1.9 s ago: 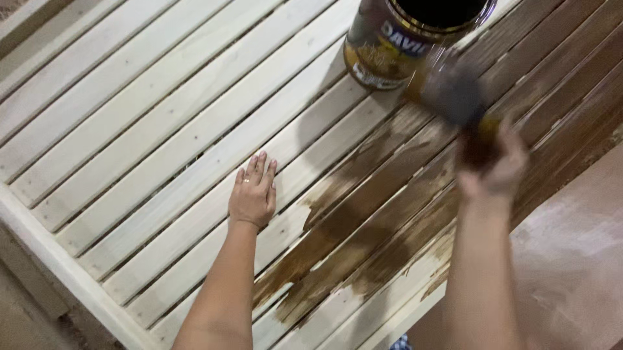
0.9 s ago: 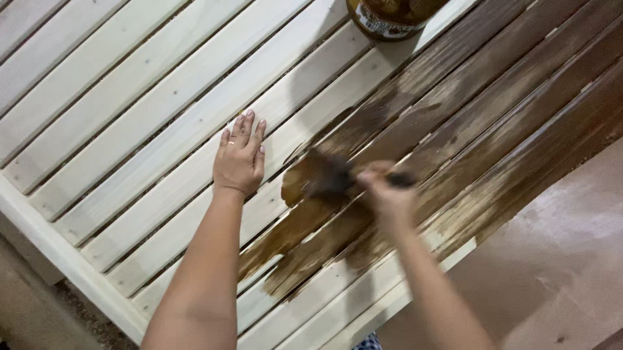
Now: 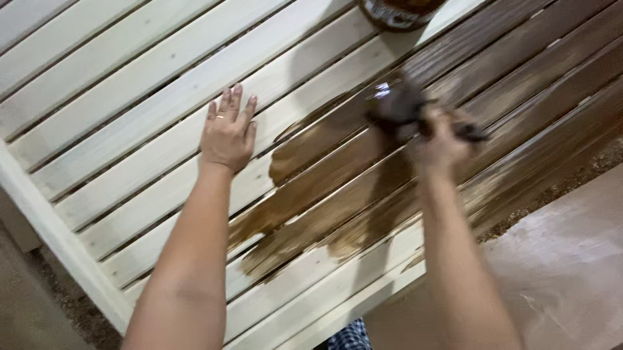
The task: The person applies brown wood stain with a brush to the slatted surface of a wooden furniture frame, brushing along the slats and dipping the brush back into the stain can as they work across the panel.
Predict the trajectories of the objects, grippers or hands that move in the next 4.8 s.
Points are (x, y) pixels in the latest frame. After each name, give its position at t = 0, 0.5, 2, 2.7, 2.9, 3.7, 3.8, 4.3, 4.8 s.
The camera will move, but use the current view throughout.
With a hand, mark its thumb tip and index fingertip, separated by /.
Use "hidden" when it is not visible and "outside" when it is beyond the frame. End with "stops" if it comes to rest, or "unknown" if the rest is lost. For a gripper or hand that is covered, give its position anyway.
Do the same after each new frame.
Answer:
cloth-wrapped paintbrush with yellow and black handle: (421, 115) (380, 111) (320, 157) (221, 216) (203, 222) (152, 257) (168, 246) (160, 242) (244, 183)
left hand: (252, 123)/(253, 95) (202, 168)/(203, 141) (132, 226)/(121, 200) (93, 207)/(65, 182) (98, 202)/(53, 182) (92, 202)/(60, 177) (91, 201)/(58, 176) (90, 204)/(59, 179) (91, 208)/(59, 183)
right hand: (430, 117)/(435, 117) (396, 100)/(417, 115) (329, 162)/(338, 164) (227, 218)/(232, 213) (212, 221)/(215, 217) (156, 251)/(155, 244) (167, 249)/(167, 243) (174, 232)/(179, 226) (245, 182)/(260, 172)

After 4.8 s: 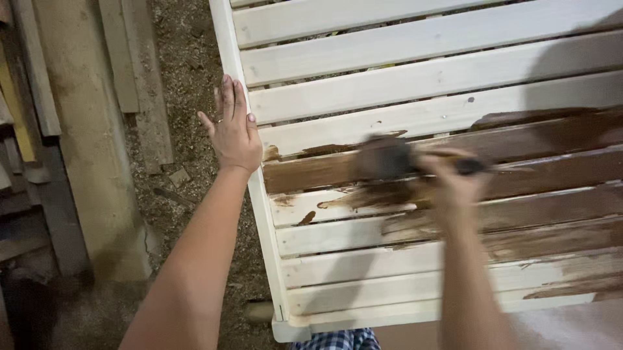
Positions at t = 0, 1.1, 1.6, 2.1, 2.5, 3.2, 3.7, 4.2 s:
cloth-wrapped paintbrush with yellow and black handle: (411, 160) (447, 144) (313, 175) (543, 139) (332, 212) (467, 185) (442, 196) (345, 204)
right hand: (419, 161)/(430, 157) (440, 164)/(438, 149) (309, 201)/(303, 195) (552, 152)/(553, 143) (324, 243)/(321, 240) (449, 198)/(454, 189) (447, 209)/(449, 200) (334, 226)/(339, 219)

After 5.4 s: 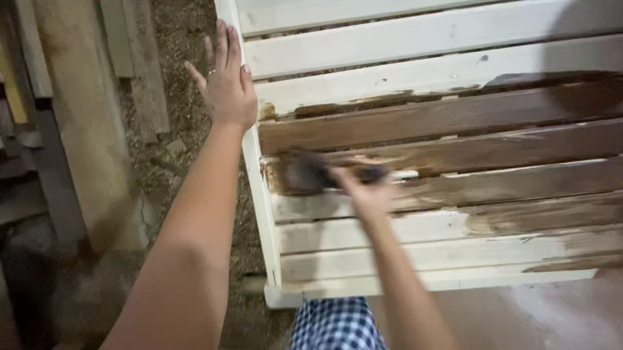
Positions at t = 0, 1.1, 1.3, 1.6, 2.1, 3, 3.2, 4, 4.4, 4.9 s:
cloth-wrapped paintbrush with yellow and black handle: (326, 175) (299, 172) (345, 215) (516, 184) (327, 231) (385, 238) (415, 238) (305, 245) (502, 234) (274, 244)
left hand: (244, 67)/(231, 26) (241, 62)/(232, 24) (247, 66)/(235, 26) (254, 73)/(237, 33) (288, 144)/(284, 109) (292, 179)/(304, 149) (293, 179)/(305, 149) (300, 182)/(314, 154) (295, 192)/(309, 164) (327, 148)/(347, 121)
right hand: (347, 172)/(358, 166) (313, 173)/(313, 171) (365, 212)/(364, 208) (497, 191)/(496, 202) (336, 246)/(340, 230) (398, 243)/(394, 241) (407, 244)/(406, 242) (325, 250)/(325, 248) (493, 236)/(496, 232) (287, 258)/(287, 246)

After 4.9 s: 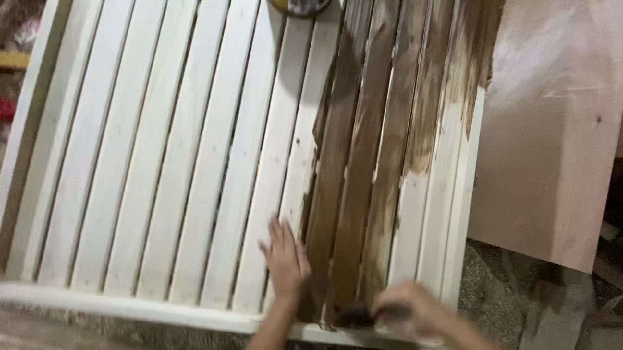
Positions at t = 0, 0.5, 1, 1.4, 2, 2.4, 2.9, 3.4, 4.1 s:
cloth-wrapped paintbrush with yellow and black handle: (368, 315) (401, 76) (358, 264) (380, 61) (375, 106) (357, 249) (409, 5) (397, 159) (413, 108)
left hand: (300, 241)/(284, 219) (311, 134)/(302, 108) (307, 148)/(302, 124) (305, 153)/(302, 128) (303, 153)/(301, 128) (303, 150)/(302, 125) (302, 153)/(301, 129) (301, 150)/(300, 124) (303, 148)/(301, 124)
right hand: (383, 307)/(373, 303) (401, 79)/(400, 76) (357, 274)/(355, 273) (379, 55)/(382, 45) (371, 116)/(364, 122) (364, 258)/(359, 257) (417, 23)/(408, 8) (401, 169)/(393, 175) (420, 108)/(421, 106)

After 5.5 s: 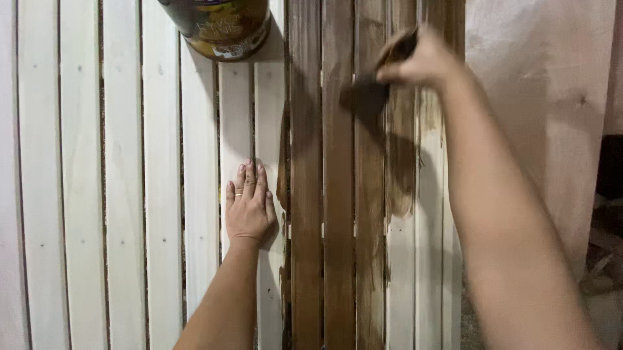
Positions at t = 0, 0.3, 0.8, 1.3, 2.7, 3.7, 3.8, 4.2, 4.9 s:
cloth-wrapped paintbrush with yellow and black handle: (378, 80) (344, 48) (316, 242) (359, 300) (341, 260) (450, 326) (473, 334) (485, 305) outside
left hand: (267, 192)/(260, 164) (267, 191)/(259, 163) (267, 184)/(259, 156) (268, 187)/(260, 159) (281, 198)/(264, 168) outside/(287, 325) outside/(285, 323) (261, 333)/(235, 286) (191, 152)/(163, 115)
right hand: (381, 77)/(388, 56) (347, 54)/(341, 52) (322, 254)/(324, 262) (368, 305)/(361, 295) (343, 282)/(337, 273) (454, 341)/(456, 319) outside/(483, 329) (539, 332)/(507, 306) outside

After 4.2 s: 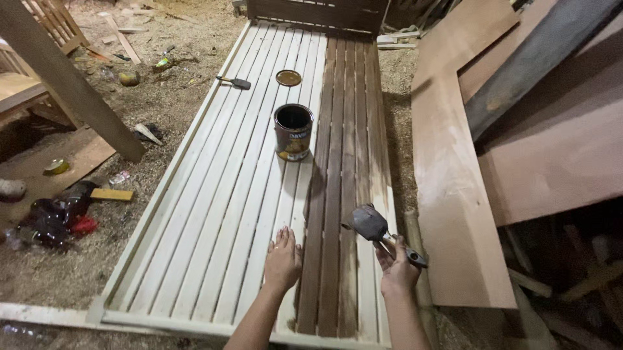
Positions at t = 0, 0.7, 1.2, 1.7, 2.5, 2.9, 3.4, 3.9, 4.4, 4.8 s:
cloth-wrapped paintbrush with yellow and black handle: (383, 233) (330, 131) (305, 130) (331, 136) (388, 204) (394, 225) (385, 256) (383, 252) (381, 198) (384, 235)
left hand: (297, 246)/(289, 230) (276, 193)/(268, 181) (279, 191)/(270, 176) (274, 186)/(264, 173) (310, 221)/(303, 205) (333, 261)/(325, 242) (318, 264)/(308, 247) (314, 251)/(305, 235) (300, 228)/(294, 216) (302, 234)/(295, 219)
right hand: (400, 239)/(394, 238) (338, 129)/(339, 132) (297, 134)/(305, 128) (340, 133)/(342, 137) (404, 207)/(399, 207) (396, 231)/(398, 227) (383, 273)/(380, 259) (385, 266)/(383, 257) (379, 204)/(379, 197) (386, 241)/(384, 235)

